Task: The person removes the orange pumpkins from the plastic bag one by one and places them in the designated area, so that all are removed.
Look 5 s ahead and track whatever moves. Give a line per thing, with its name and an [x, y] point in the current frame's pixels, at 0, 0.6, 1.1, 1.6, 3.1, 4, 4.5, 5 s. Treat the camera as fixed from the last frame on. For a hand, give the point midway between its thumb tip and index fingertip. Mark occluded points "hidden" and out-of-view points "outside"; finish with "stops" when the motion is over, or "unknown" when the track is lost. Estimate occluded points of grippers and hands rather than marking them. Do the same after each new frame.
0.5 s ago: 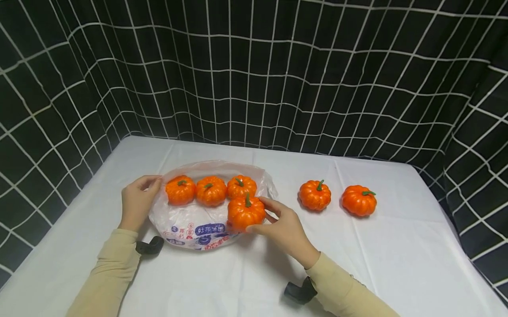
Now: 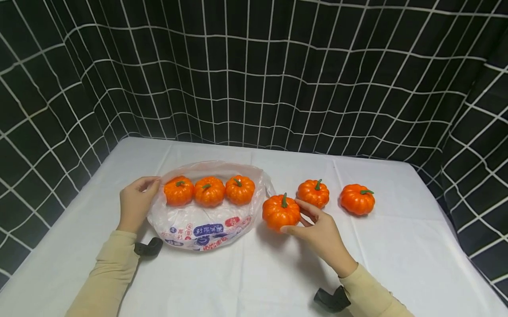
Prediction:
small orange pumpkin: [281, 213] [316, 216] [341, 217] [371, 215] [408, 204] [405, 205] stops
right hand: [295, 208] [329, 210] [353, 212] [379, 210] [412, 201] stops

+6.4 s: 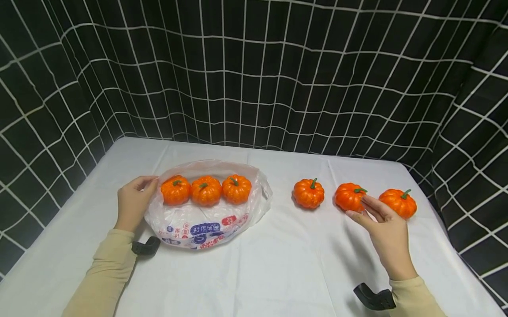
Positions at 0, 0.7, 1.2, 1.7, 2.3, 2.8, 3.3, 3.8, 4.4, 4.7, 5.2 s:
small orange pumpkin: [237, 189] [237, 189] [237, 189] [237, 189] [237, 189] [237, 189] [236, 188] [237, 189] [247, 192] [257, 200] [281, 217]
right hand: [358, 199] [307, 197] [286, 195] [268, 191] [251, 185] [247, 180] [249, 182] [251, 184] [261, 188] [270, 197] [293, 211]

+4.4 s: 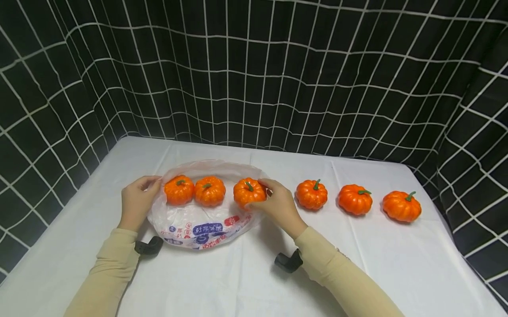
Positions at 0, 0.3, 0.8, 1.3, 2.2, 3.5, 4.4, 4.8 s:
small orange pumpkin: [249, 193] [260, 201] [284, 218] [309, 228] [318, 239] stops
right hand: [264, 189] [273, 197] [296, 212] [317, 221] [326, 231] [328, 223] [270, 199] [248, 193]

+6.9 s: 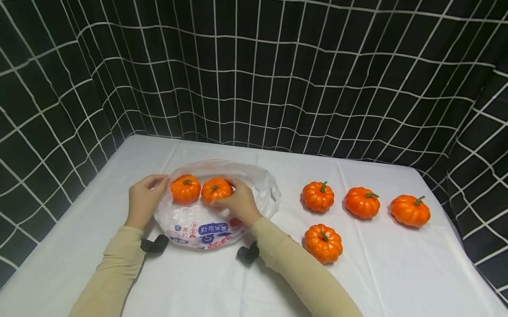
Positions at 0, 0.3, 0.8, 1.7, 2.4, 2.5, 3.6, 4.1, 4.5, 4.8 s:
small orange pumpkin: [217, 191] [223, 192] [239, 190] [275, 209] [347, 228] [361, 235] [375, 248] stops
right hand: [233, 187] [239, 187] [254, 186] [289, 203] [355, 221] [366, 227] [383, 238] [382, 240] stops

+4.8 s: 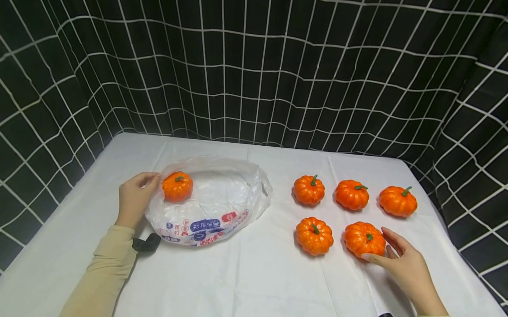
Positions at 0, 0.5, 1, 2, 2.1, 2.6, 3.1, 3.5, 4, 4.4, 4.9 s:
small orange pumpkin: [178, 187] [178, 187] [178, 187] [178, 187] [178, 187] [178, 187] [178, 185] [179, 186] [194, 186] [224, 188] [265, 193]
right hand: [373, 233] [374, 225] [308, 200] [217, 184] [212, 183] [199, 181] [199, 181] [200, 181] [215, 182] [242, 183] [281, 189]

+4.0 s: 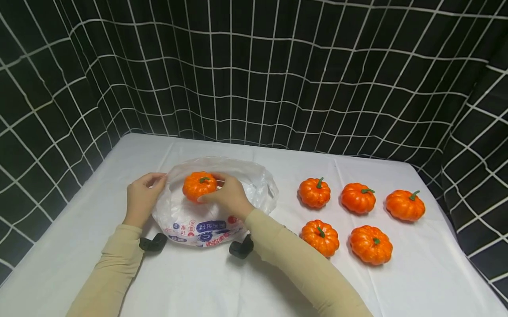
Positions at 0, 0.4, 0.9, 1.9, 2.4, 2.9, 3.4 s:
small orange pumpkin: [200, 187] [230, 190] [271, 195] [362, 204] [401, 219] [423, 236] hidden
right hand: [221, 183] [247, 185] [287, 192] [374, 200] [413, 214] [431, 230] unknown

